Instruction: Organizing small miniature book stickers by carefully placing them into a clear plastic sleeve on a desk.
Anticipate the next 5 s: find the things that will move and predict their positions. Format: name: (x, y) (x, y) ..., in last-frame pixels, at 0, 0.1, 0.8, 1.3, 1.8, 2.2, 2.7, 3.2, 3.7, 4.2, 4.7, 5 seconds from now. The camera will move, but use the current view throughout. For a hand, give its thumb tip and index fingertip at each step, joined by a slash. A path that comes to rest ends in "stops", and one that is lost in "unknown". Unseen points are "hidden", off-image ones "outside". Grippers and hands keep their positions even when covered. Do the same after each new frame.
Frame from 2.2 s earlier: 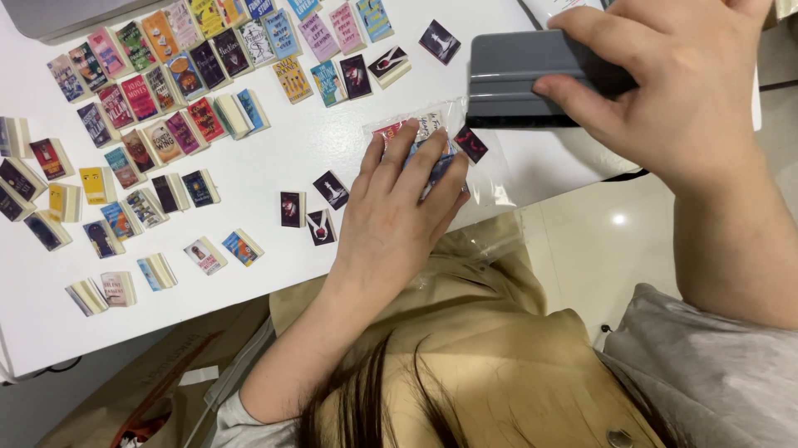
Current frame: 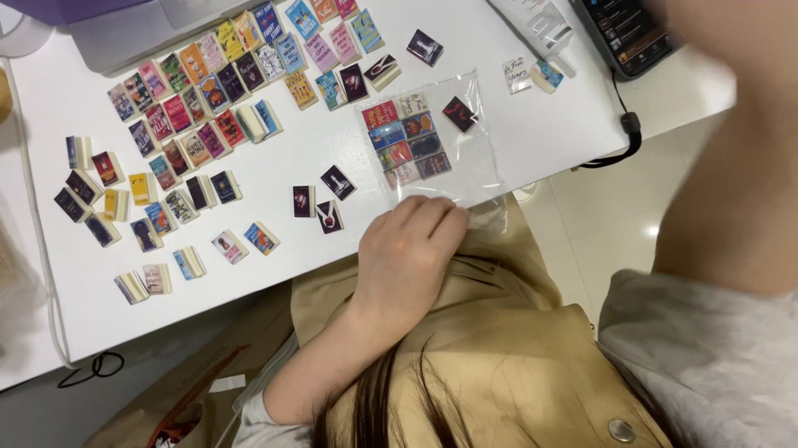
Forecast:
clear plastic sleeve with mini books: (436, 156) (437, 151) (439, 165) (447, 163) (455, 158) (457, 157) (464, 163) (468, 160) (470, 156) (471, 160) (475, 154) (468, 151)
black mini book with red ribbon: (460, 115) (454, 108) (441, 119) (448, 109) (456, 115) (464, 121) (471, 128) (477, 140) (469, 129) (463, 125) (458, 113) (454, 107)
purple mini book with title text: (433, 165) (431, 161) (449, 181) (463, 167) (466, 168) (470, 173) stops
left hand: (467, 226)/(459, 218) (476, 215)/(459, 214) (494, 213)/(508, 201) (423, 146)/(425, 106) (429, 160)/(441, 113) (437, 159)/(448, 114) (438, 161)/(451, 112) (438, 170)/(457, 122) (443, 166)/(465, 131) (451, 163)/(470, 130) (446, 149)/(461, 121) (447, 139)/(462, 107)

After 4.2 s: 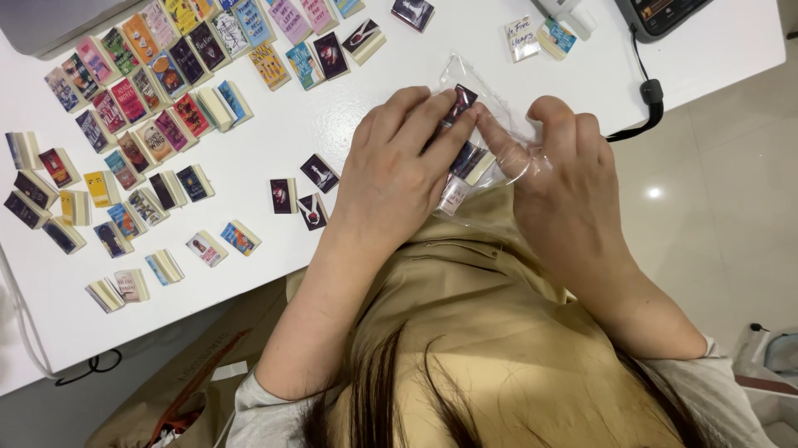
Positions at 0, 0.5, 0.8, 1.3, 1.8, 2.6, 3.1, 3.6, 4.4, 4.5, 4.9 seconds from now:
clear plastic sleeve with mini books: (471, 143) (476, 136) (468, 134) (454, 125) (458, 124) (461, 126) (466, 123) stops
black mini book with red ribbon: (461, 102) (456, 87) (450, 80) stops
purple mini book with title text: (475, 164) (475, 164) (475, 164) (485, 154) (499, 138) (489, 153) (536, 180) (606, 288) (542, 240) (542, 237) (547, 236)
left hand: (448, 146)/(470, 108) (443, 130)/(458, 98) (443, 119)/(460, 81) (446, 163)/(453, 132) (441, 181)/(454, 145) (445, 184)/(457, 147) (448, 176)/(457, 140) (562, 293)/(571, 277) (526, 258)/(512, 205) (525, 253)/(514, 210) (524, 251)/(516, 206)
right hand: (547, 154)/(475, 109) (563, 189)/(532, 169) (490, 186)/(508, 159) (502, 164)/(503, 151) (526, 151)/(521, 147) (511, 154)/(500, 148) (558, 191)/(548, 177) (616, 276)/(604, 245) (534, 263)/(548, 232) (535, 257)/(541, 233) (536, 239)/(544, 226)

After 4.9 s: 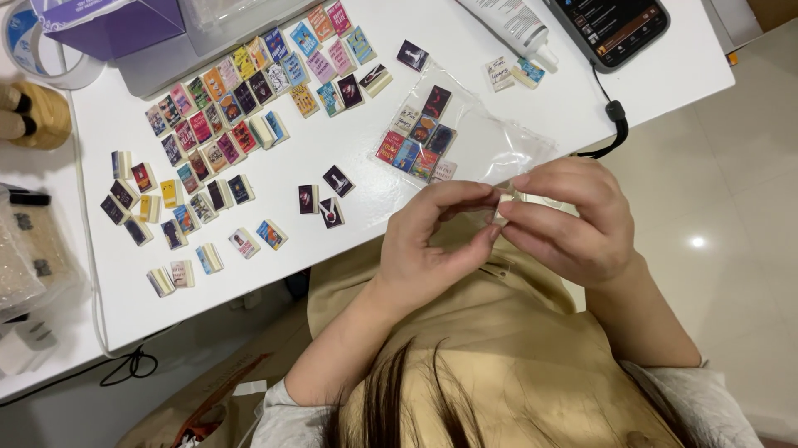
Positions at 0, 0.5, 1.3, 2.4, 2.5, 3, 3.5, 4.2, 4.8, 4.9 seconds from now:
purple mini book with title text: (504, 205) (498, 220) (496, 213) (529, 188) (510, 174) (484, 160) (478, 161) (477, 155) stops
left hand: (494, 228)/(483, 188) (500, 233)/(482, 182) (467, 203)/(467, 179) (478, 211)/(457, 161) (480, 219)/(459, 166) (475, 210)/(456, 166) (474, 202)/(456, 160) (482, 213)/(456, 151) (481, 220)/(453, 151) (479, 219)/(448, 151)
right hand: (503, 218)/(507, 204) (496, 224)/(511, 217) (473, 229)/(503, 185) (517, 196)/(540, 170) (499, 181)/(523, 158) (502, 171)/(492, 155) (497, 193)/(486, 173) (490, 196)/(477, 170) stops

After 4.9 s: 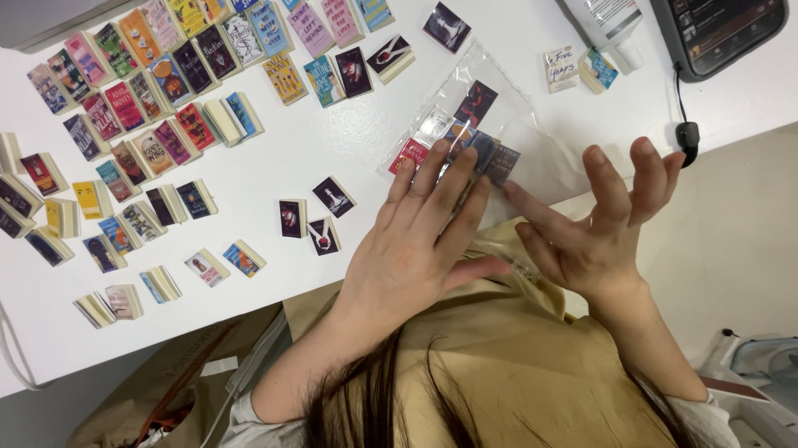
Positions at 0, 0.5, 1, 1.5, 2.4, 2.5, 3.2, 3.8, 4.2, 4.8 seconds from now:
clear plastic sleeve with mini books: (481, 144) (485, 147) (460, 174) (437, 179) (444, 195) (442, 195) (430, 214) (397, 248) stops
black mini book with red ribbon: (475, 103) (475, 103) (469, 122) (454, 111) (452, 99) (451, 96) (449, 113) (443, 118) stops
purple mini book with title text: (500, 164) (497, 169) (479, 187) (465, 184) (454, 187) (454, 187) (454, 187) hidden hidden hidden
black mini book with red flower: (292, 218) (292, 218) (292, 218) (292, 218) (292, 218) (292, 218) (294, 223) (295, 228) (288, 221) (338, 304)
left hand: (513, 270)/(484, 182) (484, 222)/(480, 170) (460, 225)/(462, 202) (426, 194)/(439, 199) (423, 209)/(457, 191) (422, 210)/(458, 193) (367, 247)/(372, 189) (299, 265)/(219, 217) (287, 251)/(220, 208) (327, 302)/(194, 416)
right hand: (523, 224)/(505, 190) (514, 229)/(498, 194) (518, 152)/(500, 139) (461, 118)/(482, 114) (491, 132)/(470, 125) (494, 134)/(466, 113) (450, 128)/(463, 130) (320, 233)/(260, 226) (311, 235)/(256, 226) (340, 345)/(325, 317)

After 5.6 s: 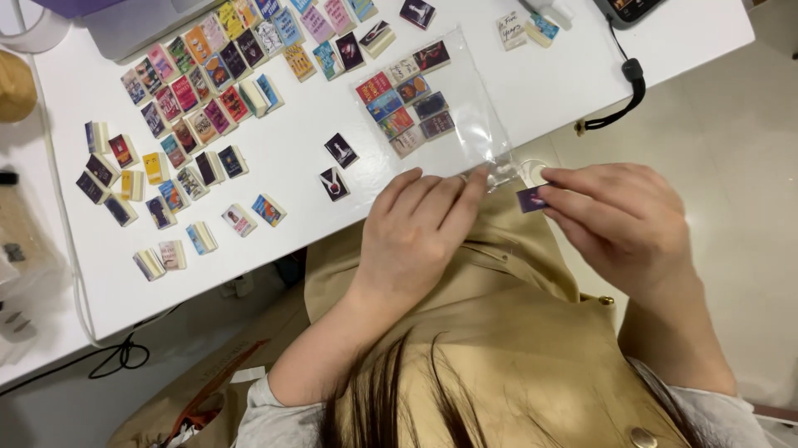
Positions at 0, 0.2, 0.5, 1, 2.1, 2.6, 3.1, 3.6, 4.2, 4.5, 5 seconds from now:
clear plastic sleeve with mini books: (434, 115) (440, 112) (442, 110) (456, 109) (457, 117) (457, 117) (456, 114) (452, 89) (487, 102) (434, 104) (451, 105)
purple mini book with title text: (436, 126) (442, 120) (444, 120) hidden hidden hidden hidden hidden (450, 112) stops
black mini book with red flower: (534, 199) (496, 196) (485, 129) (489, 105) (465, 85) (456, 79) (451, 68) (442, 66) stops
black mini book with hands and apple: (334, 184) (334, 184) (334, 184) (334, 184) (334, 184) (334, 184) (334, 184) (334, 184) (322, 169) (387, 135) (559, 140)
left hand: (468, 188)/(478, 177) (473, 185)/(489, 161) (494, 190)/(507, 167) (454, 146)/(461, 102) (461, 122)/(457, 77) (460, 125)/(459, 80) (462, 122)/(447, 79) (464, 124)/(452, 72) (473, 130)/(459, 73) (450, 123)/(419, 61) (512, 173)/(508, 144)
right hand: (543, 206)/(544, 196) (512, 195)/(509, 188) (488, 133)/(500, 143) (518, 149)/(496, 106) (484, 142)/(474, 93) (478, 138)/(466, 99) (486, 133)/(462, 89) (421, 171)/(410, 156) (343, 177)/(322, 120) (405, 154)/(378, 106) (558, 171)/(556, 143)

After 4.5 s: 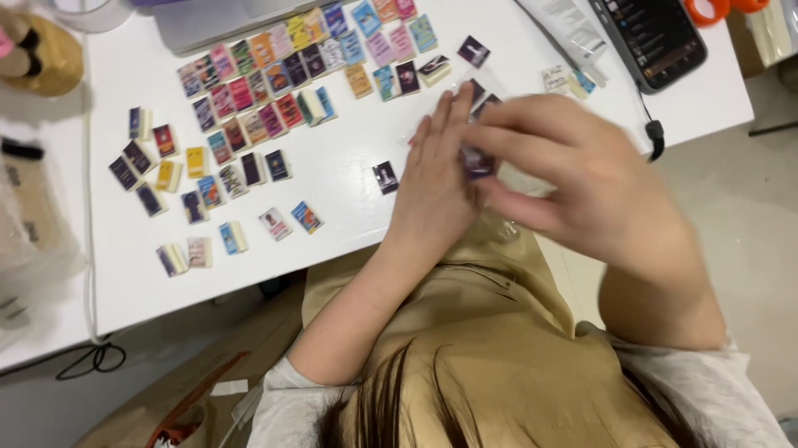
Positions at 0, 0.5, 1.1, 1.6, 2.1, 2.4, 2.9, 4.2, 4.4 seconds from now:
clear plastic sleeve with mini books: (480, 137) (503, 137) (510, 131) (505, 131) (503, 129) (503, 131) (497, 142) (500, 153) (506, 149)
black mini book with hands and apple: (478, 161) (607, 188) (570, 192) (543, 130) (521, 112) (527, 122) stops
left hand: (499, 156)/(480, 97) (552, 208)/(551, 181) (547, 195)/(550, 171) (551, 202)/(554, 178) (563, 238)/(552, 171) (485, 139)/(478, 97) (472, 147)/(482, 111) (473, 147)/(485, 101) (474, 147)/(488, 107)
right hand: (476, 180)/(464, 134) (597, 211)/(600, 185) (555, 208)/(568, 191) (545, 180)/(534, 141) (530, 170)/(525, 136) (540, 173)/(528, 137) (566, 138)/(544, 137) (509, 105)/(517, 109) (526, 126)/(534, 108)

